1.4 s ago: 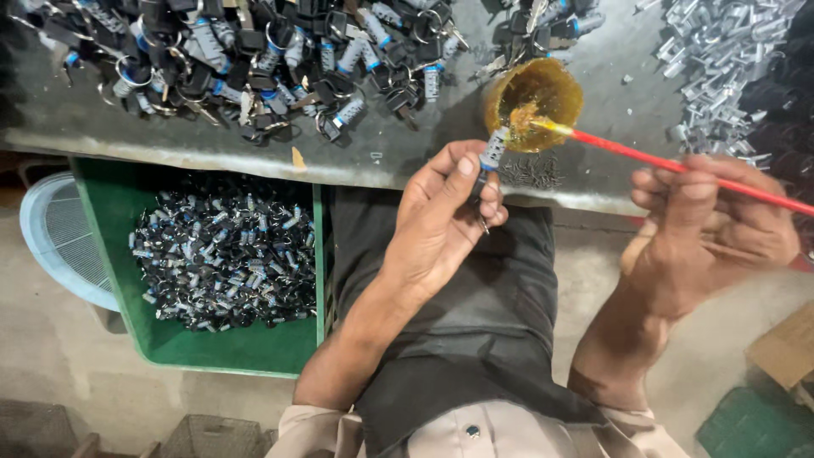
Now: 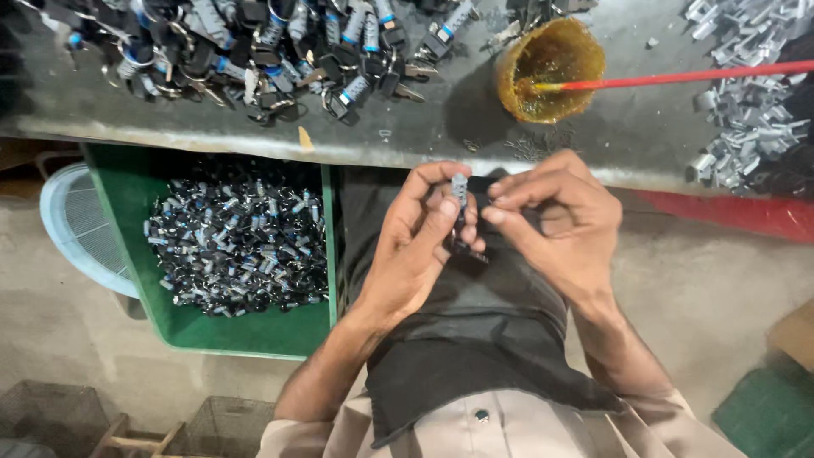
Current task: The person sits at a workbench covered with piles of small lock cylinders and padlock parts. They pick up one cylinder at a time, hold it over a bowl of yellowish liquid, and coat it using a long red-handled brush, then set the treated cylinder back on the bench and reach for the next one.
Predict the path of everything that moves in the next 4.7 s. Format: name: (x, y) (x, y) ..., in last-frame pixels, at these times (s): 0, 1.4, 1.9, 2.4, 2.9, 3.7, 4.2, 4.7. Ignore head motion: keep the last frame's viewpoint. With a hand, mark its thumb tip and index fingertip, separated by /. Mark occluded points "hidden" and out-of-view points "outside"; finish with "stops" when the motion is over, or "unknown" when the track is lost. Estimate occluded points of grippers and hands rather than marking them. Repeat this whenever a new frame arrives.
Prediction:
red-handled brush: (674, 78) (674, 100) (700, 132) (682, 123) (662, 100) stops
lock cylinder with keys: (459, 192) (487, 163) (509, 126) (490, 130) (375, 240) hidden hidden hidden
lock cylinder with keys: (454, 22) (454, 22) (454, 22) (454, 22) (454, 22) (417, 124) (426, 196) (433, 181)
left hand: (453, 199)/(467, 174) (470, 178)/(477, 159) (480, 138)/(502, 128) (461, 148)/(477, 136) (374, 251)/(381, 214) (412, 148)/(418, 134) (448, 200)/(448, 198) (432, 194)/(446, 163)
right hand: (495, 210)/(507, 197) (633, 106)/(659, 85) (704, 117)/(702, 120) (717, 124)/(699, 127) (540, 181)/(541, 147) (512, 192)/(520, 177) (473, 199)/(477, 186) (465, 202)/(477, 191)

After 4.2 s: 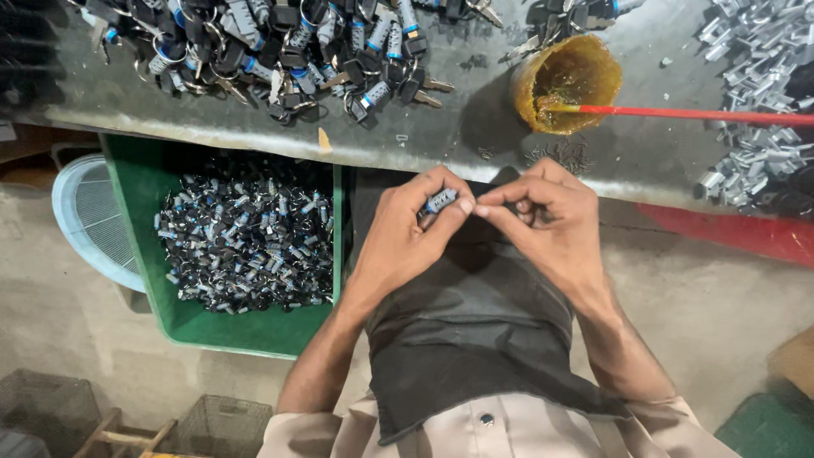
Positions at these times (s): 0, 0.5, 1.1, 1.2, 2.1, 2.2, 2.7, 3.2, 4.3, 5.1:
red-handled brush: (674, 113) (674, 113) (674, 113) (674, 113) (674, 113) (674, 113) (674, 113) (674, 113) (700, 128) (673, 94)
lock cylinder with keys: (439, 202) (447, 188) (476, 223) (485, 219) (435, 233) hidden hidden hidden hidden hidden
lock cylinder with keys: (374, 95) (374, 95) (374, 95) (374, 95) (374, 95) (374, 95) (383, 101) (459, 190) (525, 119) hidden
left hand: (461, 207)/(460, 205) (446, 200)/(461, 170) (466, 223)/(486, 208) (466, 229)/(482, 208) (434, 235)/(469, 208) (344, 263)/(371, 242) (389, 105)/(377, 89) (450, 204)/(458, 177) (497, 137)/(516, 126) (420, 11)/outside
right hand: (485, 207)/(489, 195) (477, 210)/(489, 199) (491, 230)/(525, 206) (539, 222)/(583, 175) (579, 195)/(582, 170) (518, 212)/(519, 177) (481, 194)/(475, 177) (481, 212)/(491, 199) (751, 146)/(746, 143) (564, 186)/(566, 165)

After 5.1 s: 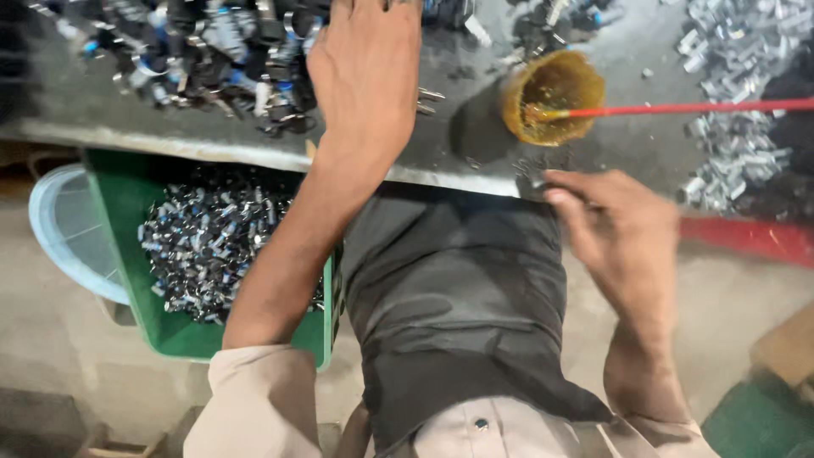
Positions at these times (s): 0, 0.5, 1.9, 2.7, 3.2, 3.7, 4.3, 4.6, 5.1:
red-handled brush: (672, 108) (672, 108) (672, 108) (672, 108) (672, 108) (687, 123) (675, 143) (649, 128) (649, 128)
lock cylinder with keys: hidden (392, 69) hidden (456, 210) (468, 222) (495, 170) (489, 193) hidden hidden
lock cylinder with keys: hidden (427, 145) (427, 145) (427, 145) (427, 145) (427, 145) (427, 145) (427, 145) (405, 146)
left hand: (407, 23)/(406, 5) (393, 80)/(394, 65) (469, 139)/(464, 129) (452, 223)/(460, 198) (456, 231)/(473, 212) (475, 183)/(481, 170) (458, 193)/(485, 177) (282, 262)/(273, 238) (410, 151)/(389, 150)
right hand: (553, 195)/(554, 175) (503, 206)/(497, 176) (545, 207)/(558, 204) (472, 224)/(486, 214) (479, 234)/(495, 221) (658, 151)/(683, 125) (641, 158)/(636, 144) (508, 209)/(505, 173) (507, 205)/(510, 189)

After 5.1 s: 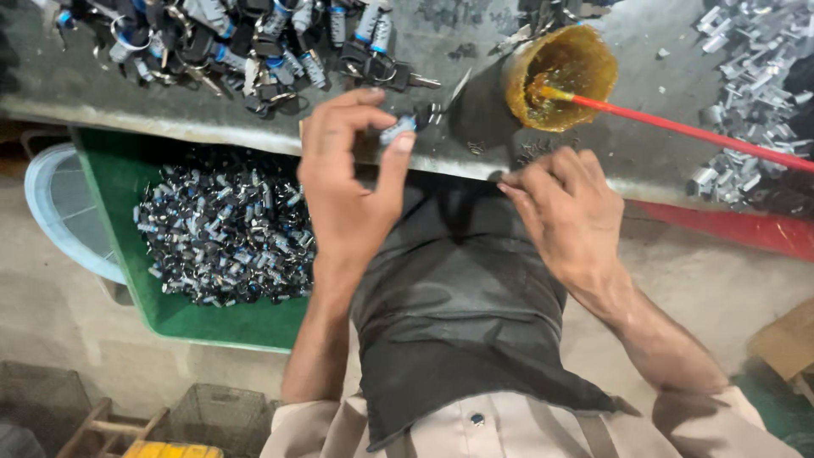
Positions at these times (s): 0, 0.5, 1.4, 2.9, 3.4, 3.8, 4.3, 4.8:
lock cylinder with keys: (401, 129) (439, 186) (453, 195) hidden hidden hidden hidden hidden
left hand: (406, 134)/(384, 133) (427, 171)/(451, 193) (440, 208)/(456, 189) unknown
right hand: (508, 192)/(511, 176) (533, 188)/(543, 190) (477, 215)/(495, 208) unknown

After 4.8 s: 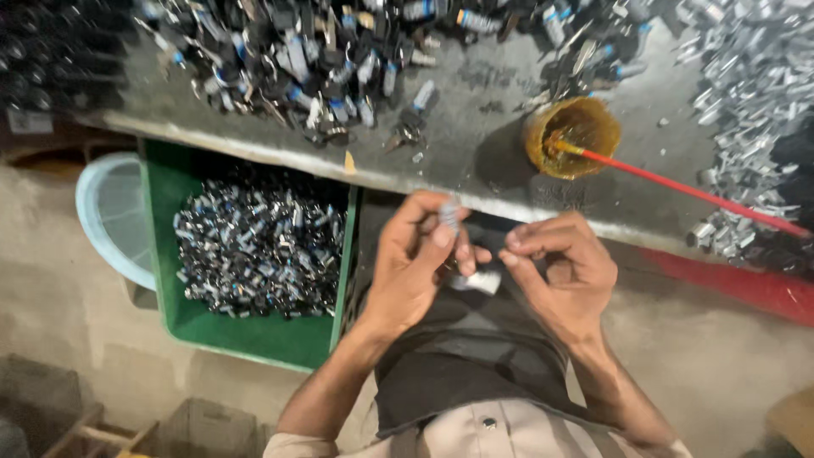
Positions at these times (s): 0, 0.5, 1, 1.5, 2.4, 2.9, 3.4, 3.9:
red-handled brush: (680, 188) (680, 188) (680, 188) (688, 190) (670, 174) stops
lock cylinder with keys: (449, 218) (482, 236) (493, 256) (520, 169) hidden hidden hidden hidden
lock cylinder with keys: (421, 100) (421, 100) (421, 100) (421, 100) (421, 100) (392, 149) (493, 233) (498, 247)
left hand: (454, 229)/(465, 215) (472, 248)/(482, 229) (476, 254)/(498, 244) (496, 180)/(515, 174) (316, 234)/(315, 212) (406, 159)/(416, 153) (492, 244)/(502, 224) (492, 258)/(483, 238)
right hand: (505, 253)/(519, 244) (490, 248)/(506, 242) (499, 264)/(533, 238) (717, 196)/(717, 193) (541, 230)/(544, 200) (519, 233)/(521, 209) (516, 255)/(531, 250) (508, 256)/(526, 255)

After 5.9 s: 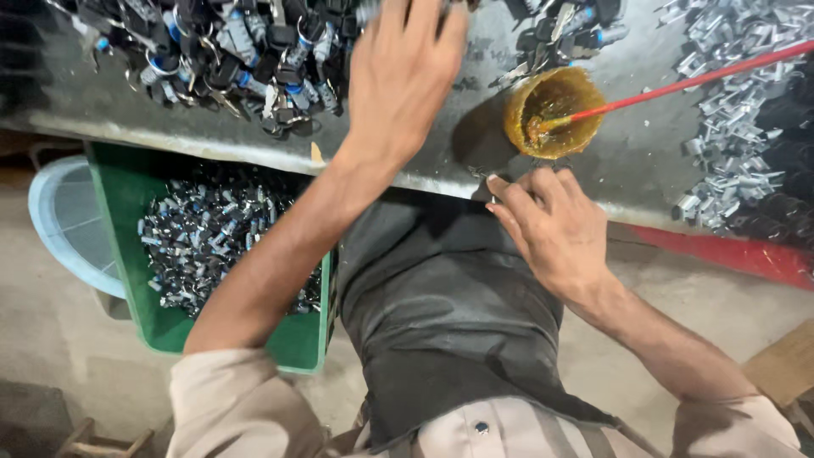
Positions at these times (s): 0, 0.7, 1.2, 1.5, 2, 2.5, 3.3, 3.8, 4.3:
red-handled brush: (672, 87) (672, 87) (672, 87) (672, 87) (671, 159) (651, 142) stops
lock cylinder with keys: hidden (466, 211) (474, 219) (467, 206) (503, 146) hidden hidden hidden hidden
lock cylinder with keys: hidden (381, 48) (381, 48) (381, 48) (381, 48) (381, 48) (412, 134) (420, 181) (462, 213)
left hand: (445, 30)/(453, 7) (459, 218)/(471, 199) (459, 223)/(482, 212) (451, 223)/(456, 202) (474, 165)/(492, 157) (316, 234)/(299, 236) (408, 134)/(398, 109) (412, 180)/(435, 172) (446, 220)/(464, 210)
right hand: (494, 212)/(493, 186) (491, 226)/(508, 223) (484, 233)/(501, 221) (655, 154)/(689, 115) (700, 157)/(695, 153) (521, 226)/(521, 189) (516, 219)/(524, 222) (481, 225)/(493, 216) (473, 225)/(486, 215)

